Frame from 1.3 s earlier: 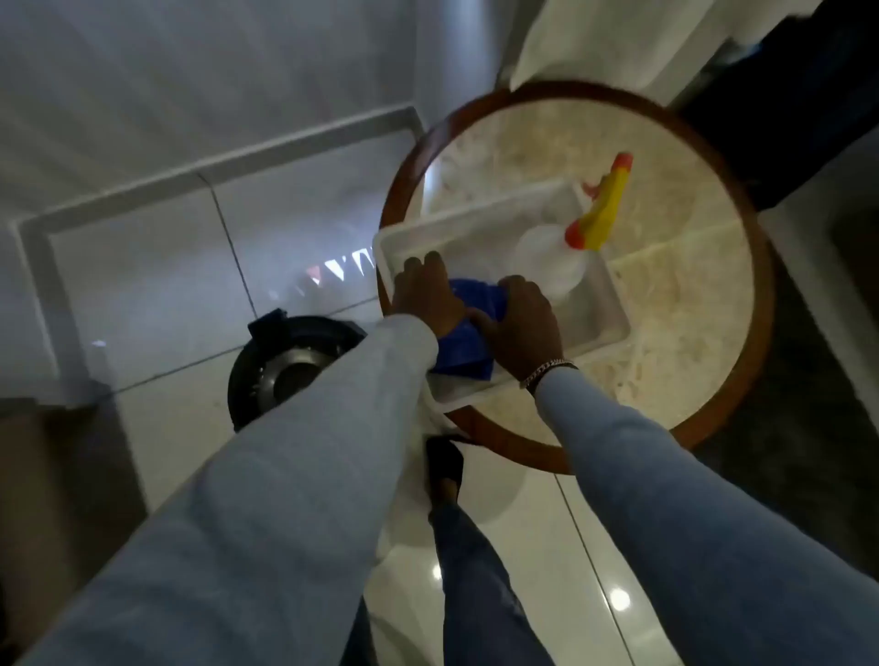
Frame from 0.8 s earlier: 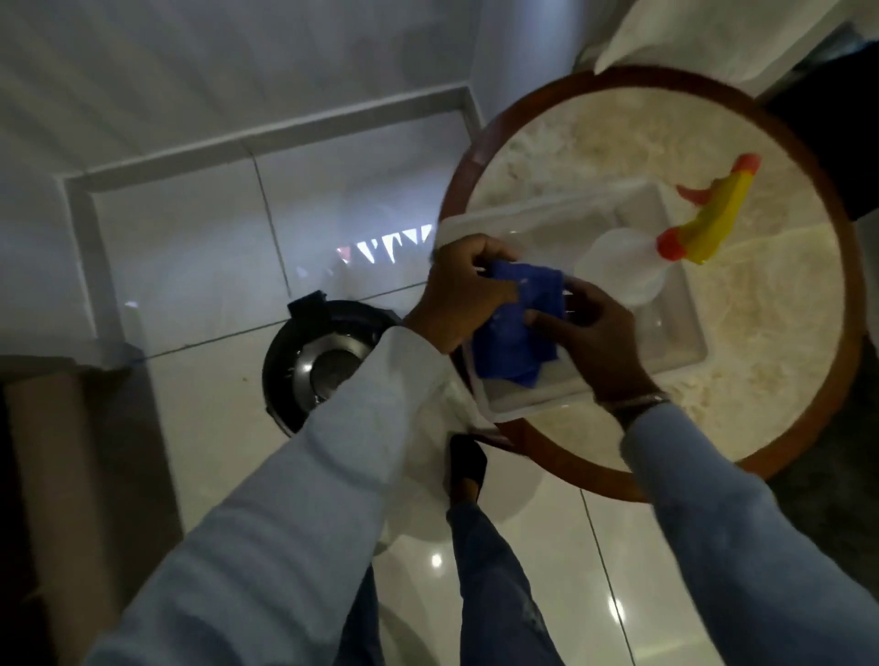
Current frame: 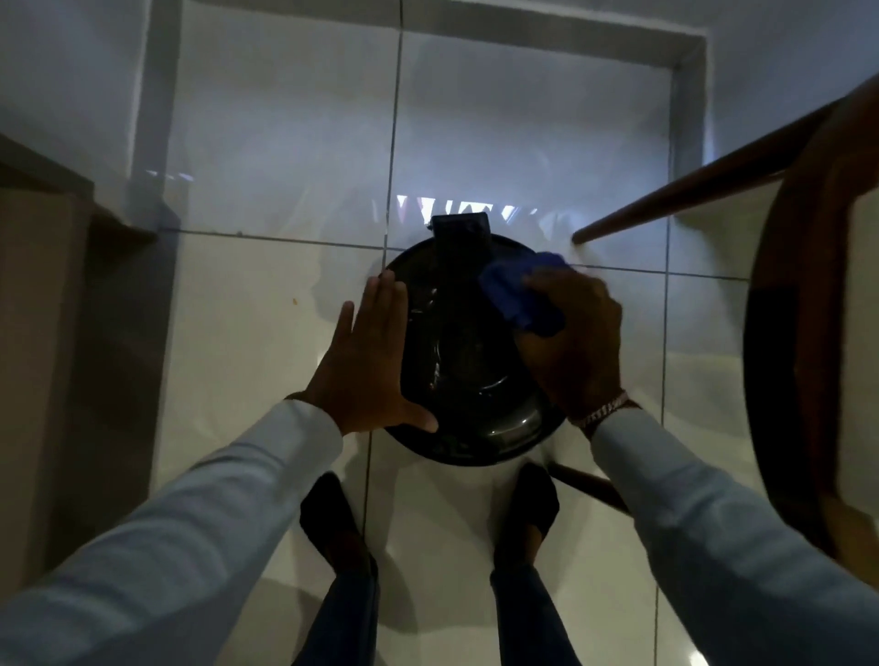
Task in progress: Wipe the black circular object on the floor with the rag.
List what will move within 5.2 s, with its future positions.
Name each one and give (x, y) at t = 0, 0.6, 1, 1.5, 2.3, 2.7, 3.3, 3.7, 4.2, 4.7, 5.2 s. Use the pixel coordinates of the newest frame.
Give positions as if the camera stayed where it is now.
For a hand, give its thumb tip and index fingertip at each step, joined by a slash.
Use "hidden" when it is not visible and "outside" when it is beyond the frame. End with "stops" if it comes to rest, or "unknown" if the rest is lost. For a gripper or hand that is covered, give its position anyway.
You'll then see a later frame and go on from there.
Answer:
blue rag: (523, 290) (527, 351) (534, 329) (526, 312) (477, 291) (448, 356) (433, 310) (437, 385) (411, 297) (468, 423) (475, 423)
left hand: (443, 422)/(404, 281) (438, 418)/(417, 277) (439, 416)/(419, 278) (438, 418)/(420, 279) (439, 416)/(416, 279) (427, 406)/(390, 294) (464, 332)/(448, 279) (472, 411)/(468, 358) (437, 302)/(400, 264) (518, 431)/(460, 398) (429, 354)/(425, 297)
right hand: (514, 313)/(531, 282) (474, 379)/(508, 321) (492, 345)/(534, 300) (487, 319)/(521, 276) (439, 301)/(466, 261) (513, 302)/(518, 269) (519, 307)/(528, 270) (518, 308)/(527, 271) (520, 306)/(531, 269) (520, 304)/(532, 269) (444, 441)/(474, 385)

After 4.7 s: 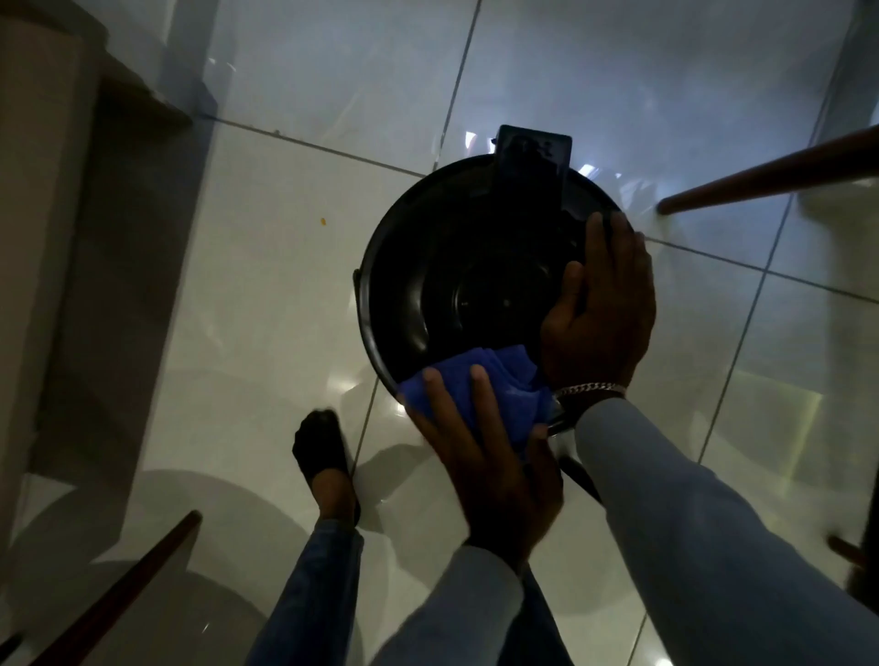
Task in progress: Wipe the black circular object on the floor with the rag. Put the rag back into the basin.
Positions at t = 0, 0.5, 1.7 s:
blue rag: (477, 395) (484, 398) outside
left hand: (534, 420)/(472, 364) (444, 303)/(454, 229) unknown
right hand: (576, 263)/(603, 221) (440, 411)/(492, 353) outside

